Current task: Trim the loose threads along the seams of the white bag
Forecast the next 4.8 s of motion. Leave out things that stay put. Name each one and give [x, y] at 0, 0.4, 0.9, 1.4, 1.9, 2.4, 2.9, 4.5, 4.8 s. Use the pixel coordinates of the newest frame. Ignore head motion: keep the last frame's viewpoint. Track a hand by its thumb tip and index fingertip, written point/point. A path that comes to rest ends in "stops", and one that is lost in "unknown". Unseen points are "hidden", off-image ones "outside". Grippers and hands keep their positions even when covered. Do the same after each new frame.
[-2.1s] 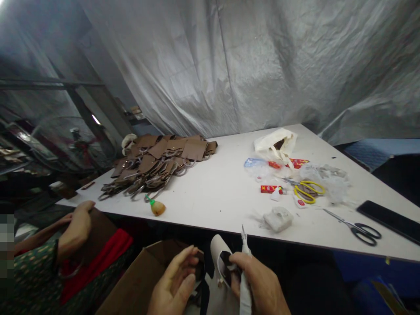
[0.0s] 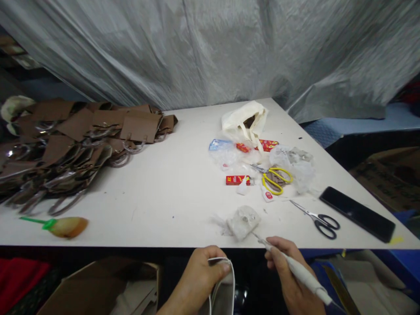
white leather bag: [222, 289] [231, 278] [233, 274] [234, 278] [237, 281] [230, 276] [226, 274] [225, 281] [224, 286]
white-wrapped metal awl tool: [299, 271] [281, 240] [274, 236] [270, 236] [269, 242] [279, 255] [277, 239] [263, 249] [271, 288]
left hand: [230, 268]/[227, 270] [233, 259]/[232, 261] [235, 257]/[233, 258] [237, 260]/[235, 261] [238, 262]/[237, 264] [233, 258]/[231, 259] [230, 252]/[229, 254] [231, 254]/[226, 256] [230, 261]/[225, 259]
right hand: [273, 249]/[266, 245] [261, 231]/[256, 236] [255, 227]/[251, 232] [253, 233]/[248, 246] [252, 239]/[250, 255] [260, 245]/[252, 252] [257, 228]/[253, 233] [242, 244]/[241, 257] [245, 281]/[238, 278]

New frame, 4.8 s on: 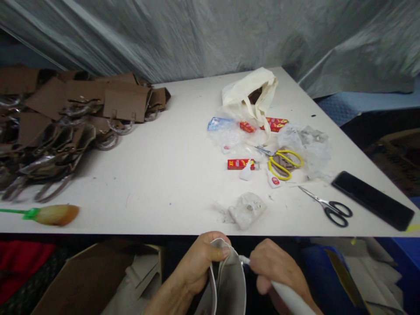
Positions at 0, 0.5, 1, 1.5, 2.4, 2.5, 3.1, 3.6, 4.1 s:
white leather bag: [227, 282] outside outside outside outside outside outside outside outside
white-wrapped metal awl tool: [283, 291] outside outside outside outside outside outside outside outside
left hand: [233, 255]/[228, 251] [178, 260]/[173, 258] unknown
right hand: [252, 282]/[243, 277] [277, 280]/[268, 269] outside outside/[160, 314] outside outside outside outside outside

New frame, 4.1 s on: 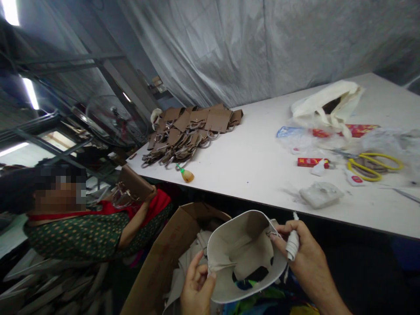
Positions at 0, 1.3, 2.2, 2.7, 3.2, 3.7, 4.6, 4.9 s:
white leather bag: [245, 257] [270, 231] [314, 225] [311, 224] [317, 226] [320, 230] [309, 220] [309, 219]
white-wrapped metal awl tool: [293, 242] [292, 213] [370, 206] [360, 201] [362, 205] [357, 210] [367, 201] [357, 200]
left hand: [213, 268]/[200, 253] [275, 210]/[272, 208] [308, 216]/[305, 218] [307, 214]/[305, 215] [312, 214]/[308, 216] [315, 218]/[312, 220] [306, 205]/[299, 207] [305, 202]/[298, 206]
right hand: [273, 233]/[281, 233] [283, 200]/[284, 203] [341, 193]/[334, 199] [334, 190]/[329, 196] [338, 196]/[329, 208] [332, 202]/[327, 217] [340, 188]/[333, 195] [331, 189]/[327, 194]

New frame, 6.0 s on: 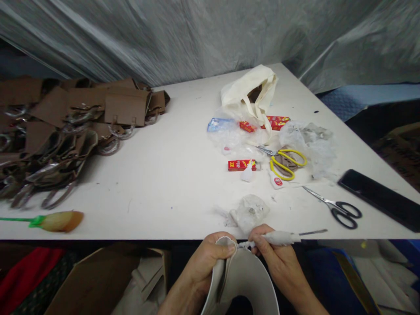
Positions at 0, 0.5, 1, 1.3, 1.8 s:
white leather bag: [243, 280] [239, 288] outside outside outside
white-wrapped metal awl tool: [279, 238] [299, 309] outside outside outside
left hand: [237, 249]/[233, 248] [232, 252]/[227, 251] [238, 302]/[229, 298] outside/[227, 309] outside
right hand: [255, 235]/[251, 247] [253, 290]/[245, 281] outside/[239, 299] outside outside

